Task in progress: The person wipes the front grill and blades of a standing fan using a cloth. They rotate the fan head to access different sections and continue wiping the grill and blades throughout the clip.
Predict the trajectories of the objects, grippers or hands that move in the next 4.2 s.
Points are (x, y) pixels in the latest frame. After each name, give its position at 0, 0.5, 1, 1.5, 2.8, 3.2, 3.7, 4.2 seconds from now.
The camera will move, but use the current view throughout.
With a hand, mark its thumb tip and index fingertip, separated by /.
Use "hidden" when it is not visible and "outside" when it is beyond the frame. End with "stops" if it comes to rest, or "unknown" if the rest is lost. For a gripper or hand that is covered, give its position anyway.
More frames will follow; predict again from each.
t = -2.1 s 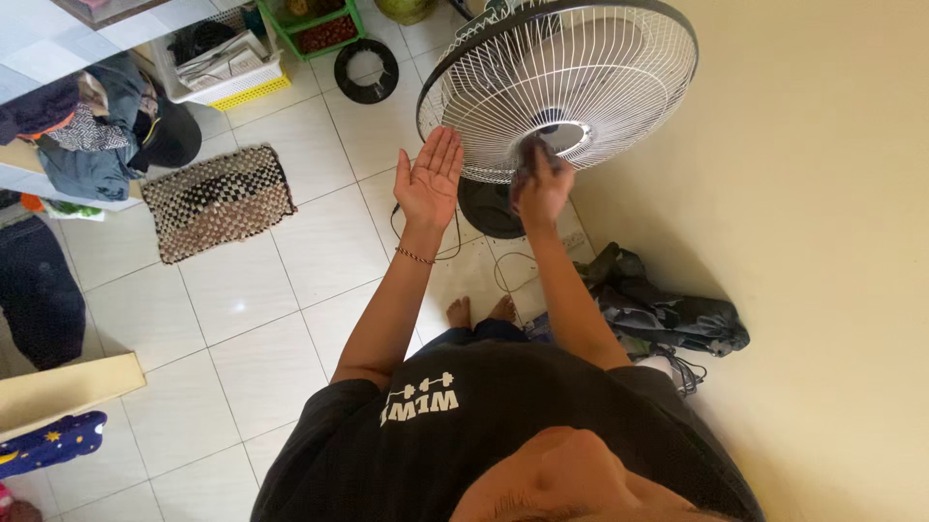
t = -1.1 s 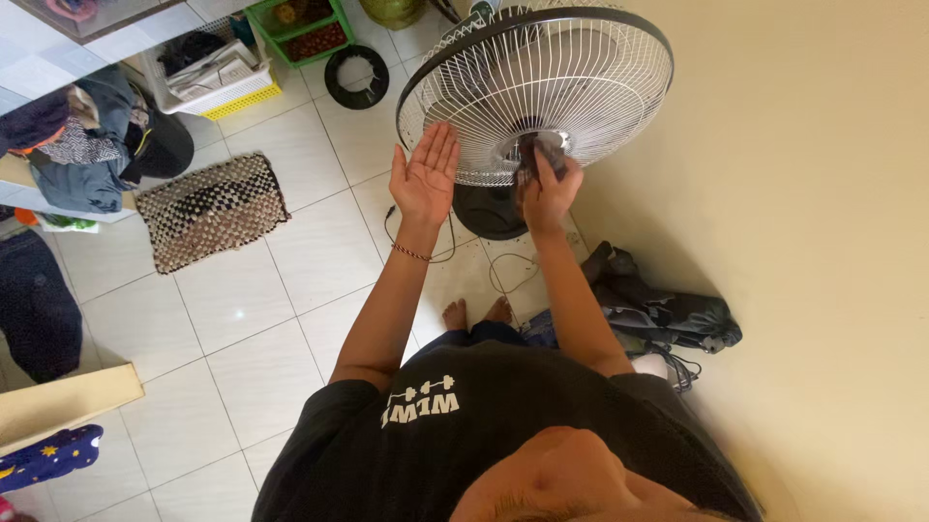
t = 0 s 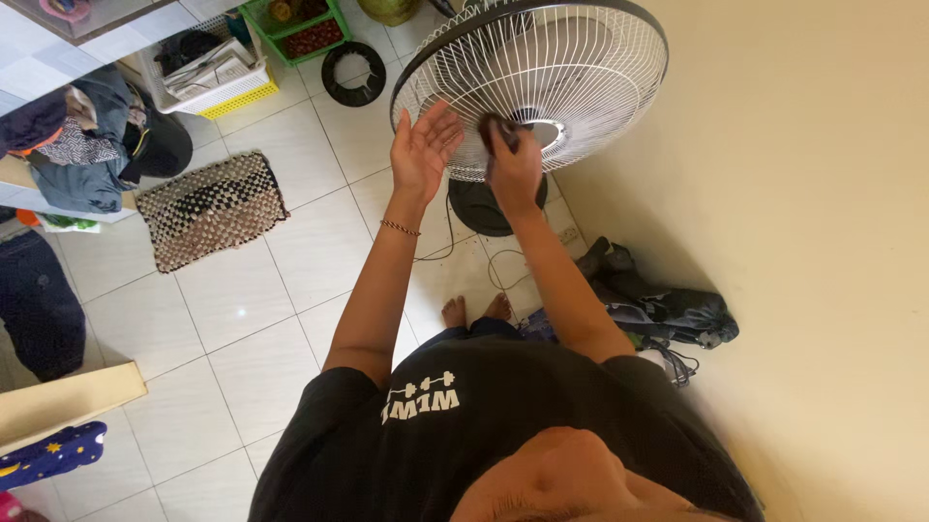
standing fan with white wire grill: (530, 94) (536, 101) (541, 110) (535, 133) (519, 168) (521, 167) (525, 163) (532, 157)
dark reddish cloth: (495, 132) (529, 163) (513, 179) (436, 202) (444, 199) (481, 196) (448, 212) (437, 218)
left hand: (401, 111)/(446, 102) (454, 126)/(451, 107) (463, 125)/(449, 129) (465, 128)/(446, 128) (470, 141)/(445, 136) (472, 140)/(446, 135) stops
right hand: (499, 148)/(494, 123) (525, 180)/(527, 158) (510, 192)/(523, 173) (419, 197)/(419, 192) (453, 205)/(461, 182) (469, 209)/(492, 188) (468, 209)/(478, 188) (454, 214)/(461, 194)

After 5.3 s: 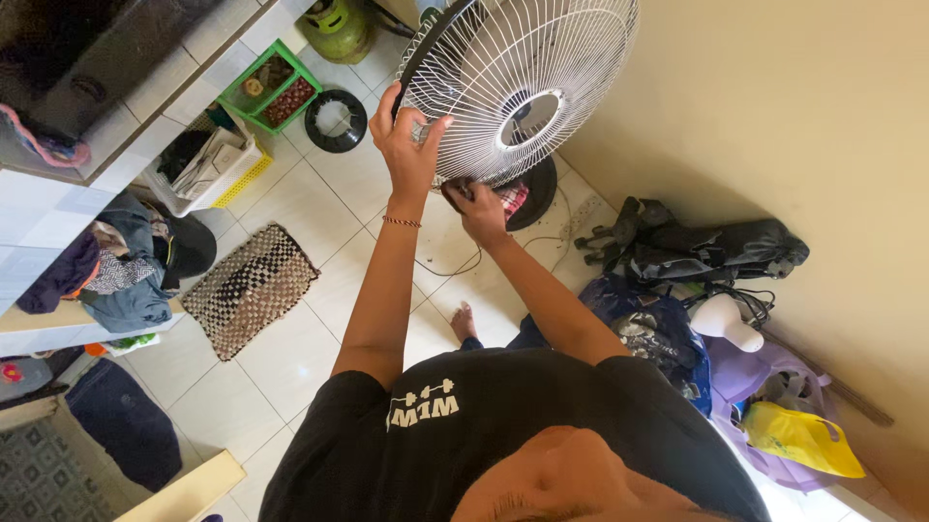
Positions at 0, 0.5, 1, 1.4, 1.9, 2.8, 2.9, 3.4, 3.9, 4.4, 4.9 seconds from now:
standing fan with white wire grill: (515, 90) (517, 97) (516, 97) (520, 100) (521, 105) stops
dark reddish cloth: (493, 196) (470, 201) (463, 215) (470, 212) (462, 239) (497, 225) (502, 205) (518, 194) (478, 213) (489, 227) (511, 228)
right hand: (463, 203)/(446, 187) (480, 198)/(469, 177) (484, 209)/(476, 182) (481, 205)/(472, 185) (482, 221)/(475, 200) (524, 205)/(539, 175) (513, 194)/(527, 162) (514, 211)/(521, 177) (489, 219)/(490, 186) (508, 214)/(506, 191) (529, 204)/(536, 176)

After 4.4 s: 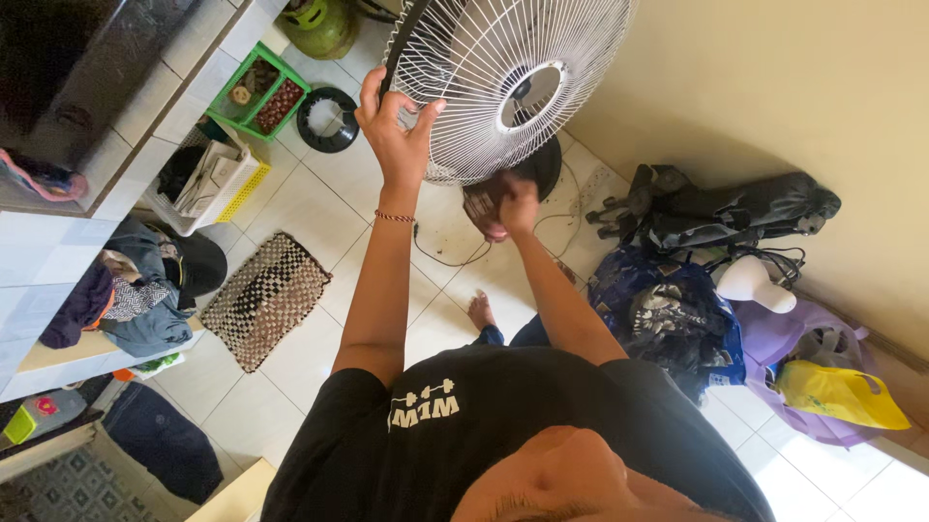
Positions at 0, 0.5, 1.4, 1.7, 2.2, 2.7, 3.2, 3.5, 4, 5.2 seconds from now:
dark reddish cloth: (489, 207) (513, 206) (509, 232) (493, 222) (484, 226) (439, 214) (432, 236) (456, 196) (456, 221) (463, 178)
right hand: (508, 192)/(503, 168) (528, 178)/(532, 148) (507, 188)/(508, 169) (497, 193)/(491, 172) (489, 198)/(490, 180) (464, 205)/(457, 171) (452, 217)/(442, 194) (454, 205)/(445, 179) (459, 207)/(453, 181) (464, 182)/(479, 149)

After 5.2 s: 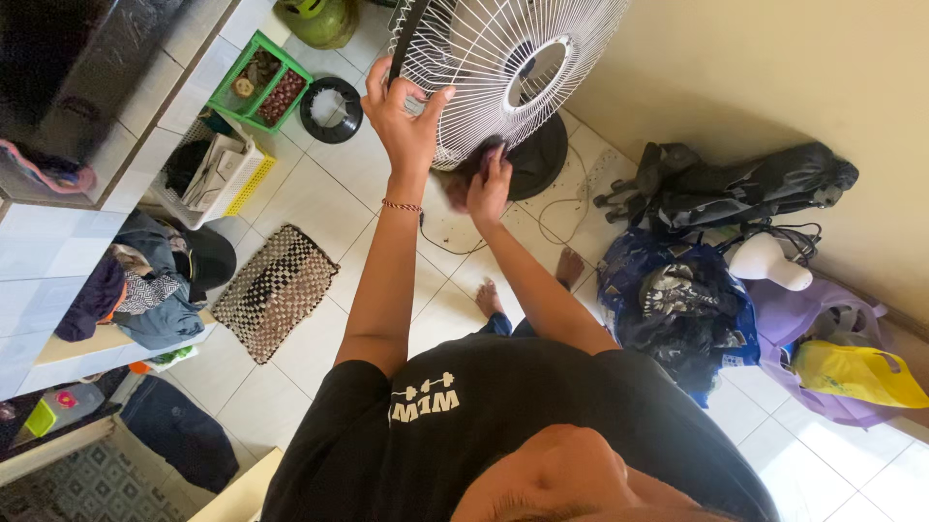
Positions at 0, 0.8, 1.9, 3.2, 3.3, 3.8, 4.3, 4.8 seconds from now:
standing fan with white wire grill: (509, 68) (509, 68) (514, 73) (505, 69) (510, 66) (514, 52) (519, 30) (508, 23)
dark reddish cloth: (473, 171) (485, 148) (437, 178) (536, 101) (534, 70) (522, 33) (542, 11) (516, 35)
right hand: (475, 175)/(489, 141) (496, 149)/(489, 123) (430, 175)/(430, 167) (531, 110)/(537, 74) (524, 88)/(531, 50) (522, 72)/(516, 34) (528, 47)/(534, 16) (506, 52)/(510, 46)

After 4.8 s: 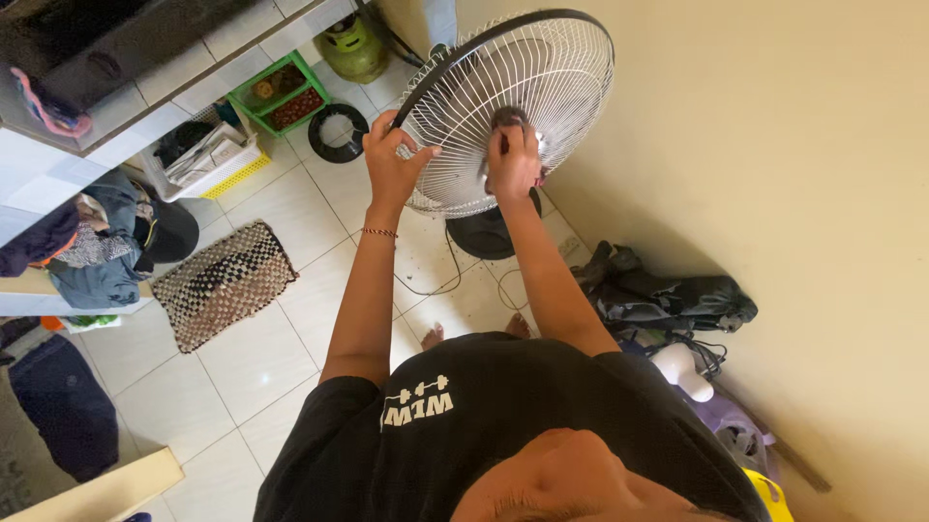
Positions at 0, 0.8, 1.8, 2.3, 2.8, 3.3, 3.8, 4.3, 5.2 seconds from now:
dark reddish cloth: (509, 123) (509, 159) (501, 180) (479, 189) (485, 147) (486, 115) (481, 130) (554, 158) (528, 166)
left hand: (440, 153)/(412, 153) (438, 147)/(412, 151) (438, 149)/(412, 151) (438, 148)/(411, 151) (437, 149)/(411, 152) (436, 151)/(408, 153) (438, 149)/(411, 153) (437, 151)/(410, 153) (552, 54)/(517, 6)
right hand: (498, 134)/(502, 130) (510, 156)/(514, 153) (492, 175)/(494, 170) (481, 170)/(480, 160) (472, 151)/(476, 144) (472, 127)/(479, 121) (468, 137)/(474, 134) (574, 130)/(583, 120) (544, 120)/(548, 121)

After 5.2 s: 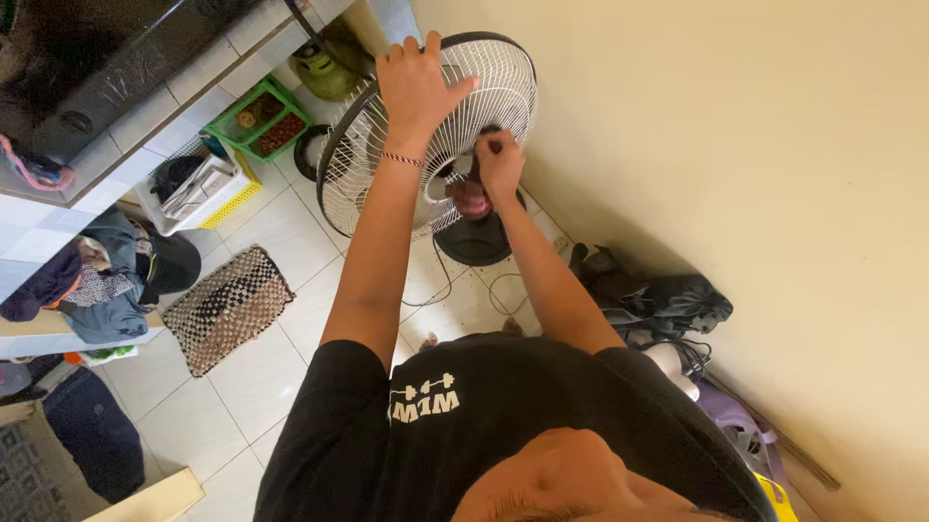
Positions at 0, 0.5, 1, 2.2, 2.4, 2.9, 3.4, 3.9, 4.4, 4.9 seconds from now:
dark reddish cloth: (473, 186) (473, 178) (480, 177) (486, 167) (478, 164) (470, 165) (490, 158) (495, 184) (490, 202) (477, 222)
right hand: (483, 140)/(488, 140) (482, 133)/(485, 134) (486, 128)/(492, 129) (504, 119)/(506, 123) (489, 117)/(492, 118) (479, 117)/(483, 119) (509, 107)/(511, 110) (513, 127)/(511, 128) (496, 149)/(495, 147) (492, 170)/(494, 168)

